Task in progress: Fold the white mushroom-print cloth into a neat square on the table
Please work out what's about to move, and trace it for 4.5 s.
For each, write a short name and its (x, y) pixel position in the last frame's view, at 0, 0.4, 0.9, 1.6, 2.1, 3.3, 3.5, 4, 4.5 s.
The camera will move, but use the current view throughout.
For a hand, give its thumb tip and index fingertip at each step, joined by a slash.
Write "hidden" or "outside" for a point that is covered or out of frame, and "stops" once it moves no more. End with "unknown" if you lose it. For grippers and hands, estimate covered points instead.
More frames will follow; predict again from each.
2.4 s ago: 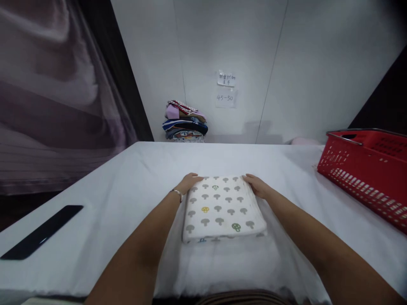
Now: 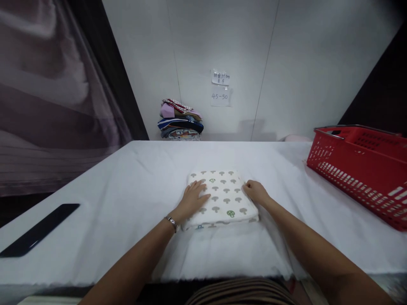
left hand: (208, 195)/(207, 186) (213, 201)/(211, 191) (217, 204)/(216, 193) (219, 206)/(218, 196) (218, 206)/(218, 196) (216, 208)/(215, 197) (216, 208)/(215, 198) unknown
right hand: (245, 187)/(246, 191) (241, 193)/(247, 196) (249, 194)/(252, 199) (248, 205)/(256, 206) (250, 207)/(256, 211) (251, 200)/(256, 207) (244, 195)/(251, 199) (242, 188)/(247, 193) (241, 181)/(244, 187)

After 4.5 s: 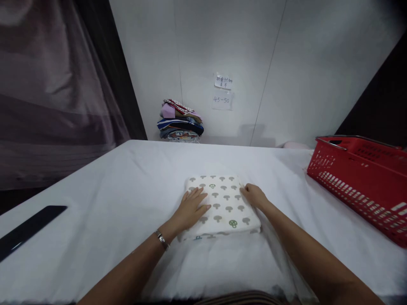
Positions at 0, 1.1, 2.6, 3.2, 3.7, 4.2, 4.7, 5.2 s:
left hand: (209, 206)/(208, 195) (212, 195)/(208, 185) (210, 204)/(207, 193) (202, 222)/(201, 207) (186, 237)/(196, 217) (205, 198)/(200, 186) (210, 193)/(204, 182) (203, 184)/(197, 177)
right hand: (241, 188)/(245, 194) (241, 179)/(242, 184) (235, 205)/(236, 193) (242, 233)/(236, 213) (251, 232)/(238, 218) (222, 208)/(221, 189) (225, 185)/(232, 176) (225, 185)/(232, 177)

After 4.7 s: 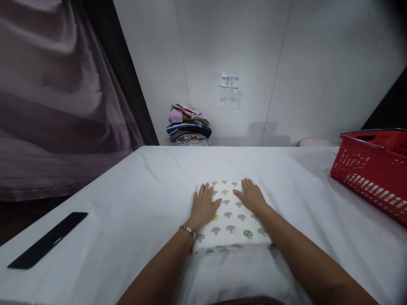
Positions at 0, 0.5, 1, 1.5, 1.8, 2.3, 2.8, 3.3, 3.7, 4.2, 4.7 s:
white mushroom-print cloth: (229, 213) (229, 213) (229, 212) (229, 211) (228, 207) (221, 174) (224, 193) stops
left hand: (219, 200)/(213, 188) (211, 189)/(205, 182) (211, 187)/(209, 185) (210, 185)/(210, 184) (206, 180)/(210, 172) (202, 196)/(208, 187) (209, 221)/(211, 209) (214, 214)/(216, 210) (212, 215)/(214, 214) (216, 217)/(219, 213) (218, 205)/(217, 194)
right hand: (235, 190)/(242, 181) (235, 191)/(242, 181) (243, 191)/(237, 178) (245, 191)/(238, 184) (252, 180)/(246, 175) (258, 188)/(248, 184) (264, 219)/(249, 205) (256, 211)/(247, 205) (259, 212)/(249, 210) (245, 206)/(239, 198) (233, 192)/(237, 181)

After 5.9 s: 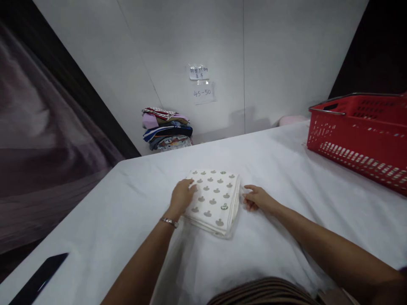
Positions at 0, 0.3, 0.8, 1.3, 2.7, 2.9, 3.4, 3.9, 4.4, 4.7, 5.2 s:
left hand: (194, 185)/(194, 181) (234, 205)/(227, 201) (232, 204)/(228, 199) (229, 203)/(228, 206) (233, 202)/(230, 203) stops
right hand: (241, 196)/(242, 187) (236, 190)/(240, 192) (236, 193)/(239, 194) (236, 194)/(239, 198) (237, 197)/(242, 201) (238, 198)/(242, 202) (237, 197)/(241, 201) (238, 195)/(243, 199) stops

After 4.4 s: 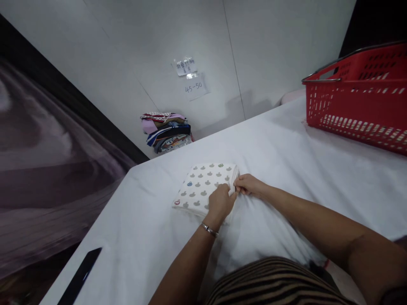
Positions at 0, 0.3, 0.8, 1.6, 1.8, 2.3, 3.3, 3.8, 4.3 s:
left hand: (234, 192)/(229, 191) (229, 191)/(227, 191) (231, 192)/(229, 191) (232, 194)/(231, 192) (232, 194)/(231, 192) (231, 200)/(233, 198) (246, 216)/(233, 193) (251, 229)/(238, 203) (223, 208)/(214, 194)
right hand: (234, 185)/(237, 188) (237, 183)/(241, 185) (237, 186)/(240, 187) (236, 183)/(238, 186) (237, 184)/(238, 185) (238, 176)/(232, 172) (225, 181)/(221, 177) (227, 181)/(225, 169) (220, 185)/(218, 171)

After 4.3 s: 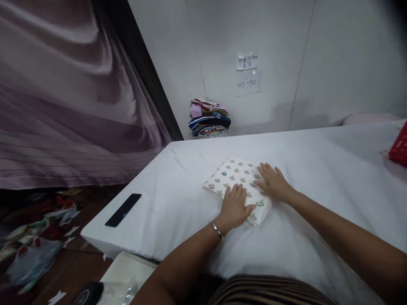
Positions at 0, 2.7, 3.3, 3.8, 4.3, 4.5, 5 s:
right hand: (255, 183)/(255, 169) (274, 181)/(280, 173) (259, 198)/(263, 180) (252, 184)/(259, 170) (249, 177)/(257, 166) (248, 177)/(256, 168) (255, 202)/(257, 187)

